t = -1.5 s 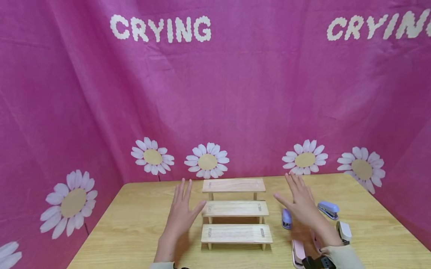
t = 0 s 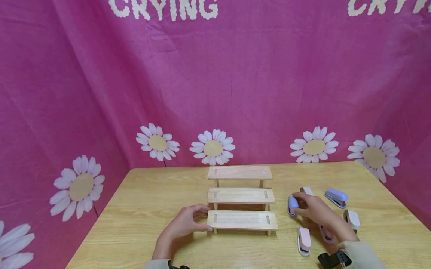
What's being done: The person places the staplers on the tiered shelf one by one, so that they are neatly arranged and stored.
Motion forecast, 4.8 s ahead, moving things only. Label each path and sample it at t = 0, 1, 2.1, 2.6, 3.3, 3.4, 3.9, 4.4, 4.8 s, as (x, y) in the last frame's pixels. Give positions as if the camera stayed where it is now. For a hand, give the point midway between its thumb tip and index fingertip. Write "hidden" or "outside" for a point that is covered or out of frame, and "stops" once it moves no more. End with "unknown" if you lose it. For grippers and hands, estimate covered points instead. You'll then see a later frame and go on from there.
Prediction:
blue mini stapler: (293, 206) (292, 195) (275, 173) (263, 170) (243, 169) (241, 170) (231, 170) (227, 170) (226, 170)
right hand: (290, 200) (289, 188) (275, 169) (264, 165) (243, 165) (241, 166) (230, 165) (227, 166) (226, 166)

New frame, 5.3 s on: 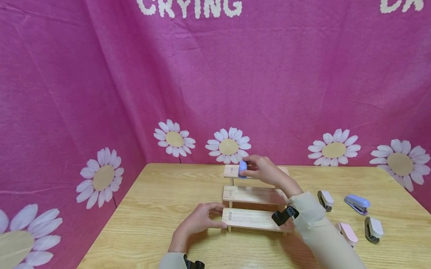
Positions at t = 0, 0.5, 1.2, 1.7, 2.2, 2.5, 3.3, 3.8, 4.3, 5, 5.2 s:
pink mini stapler: (322, 247) (322, 247) (322, 247) (322, 247) (322, 247) (322, 247) (321, 241) (318, 235) (316, 222) (302, 196) (296, 191)
right hand: (242, 165) (253, 164) (288, 177) (306, 201) (316, 223) (317, 232) (316, 235) (315, 229) (314, 217) (301, 191) (295, 185)

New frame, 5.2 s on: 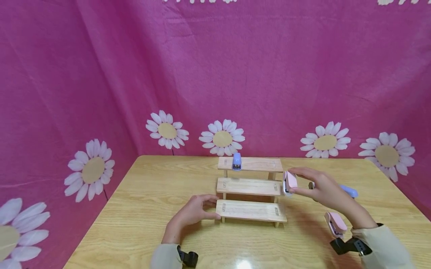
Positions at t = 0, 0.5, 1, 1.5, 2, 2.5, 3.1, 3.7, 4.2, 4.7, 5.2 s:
pink mini stapler: (290, 183) (278, 172) (269, 167) (258, 164) (254, 162) stops
right hand: (288, 178) (277, 167) (269, 162) (259, 159) (254, 158) (251, 157) (250, 157) (253, 155) (273, 159) (300, 175) (322, 195)

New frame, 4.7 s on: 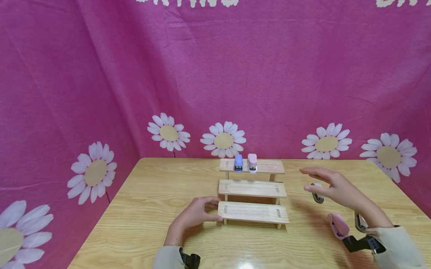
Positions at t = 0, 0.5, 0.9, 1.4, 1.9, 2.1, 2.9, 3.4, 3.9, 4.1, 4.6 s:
pink mini stapler: (338, 226) (338, 226) (338, 226) (339, 226) (338, 226) (338, 225) (326, 202) (315, 186) (297, 173) (290, 170) (277, 166)
right hand: (301, 176) (324, 197) (334, 209) (336, 216) (336, 218) (336, 217) (324, 195) (312, 181) (296, 169) (290, 166) (277, 161)

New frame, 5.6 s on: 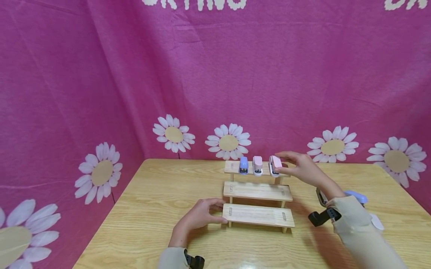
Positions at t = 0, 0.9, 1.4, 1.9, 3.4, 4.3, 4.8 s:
right hand: (275, 161) (273, 161) (279, 160) (295, 166) (321, 189) stops

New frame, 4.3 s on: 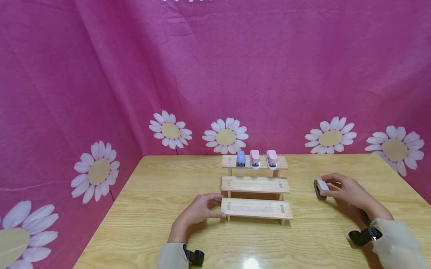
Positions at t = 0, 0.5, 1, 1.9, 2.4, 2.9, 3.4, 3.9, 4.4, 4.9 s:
white and gray mini stapler: (321, 189) (321, 189) (321, 189) (315, 182) (299, 182) (280, 182) (262, 184) (250, 184) (243, 183) (241, 182)
right hand: (318, 183) (317, 184) (318, 184) (312, 178) (297, 178) (279, 178) (261, 179) (250, 181) (242, 179) (240, 178)

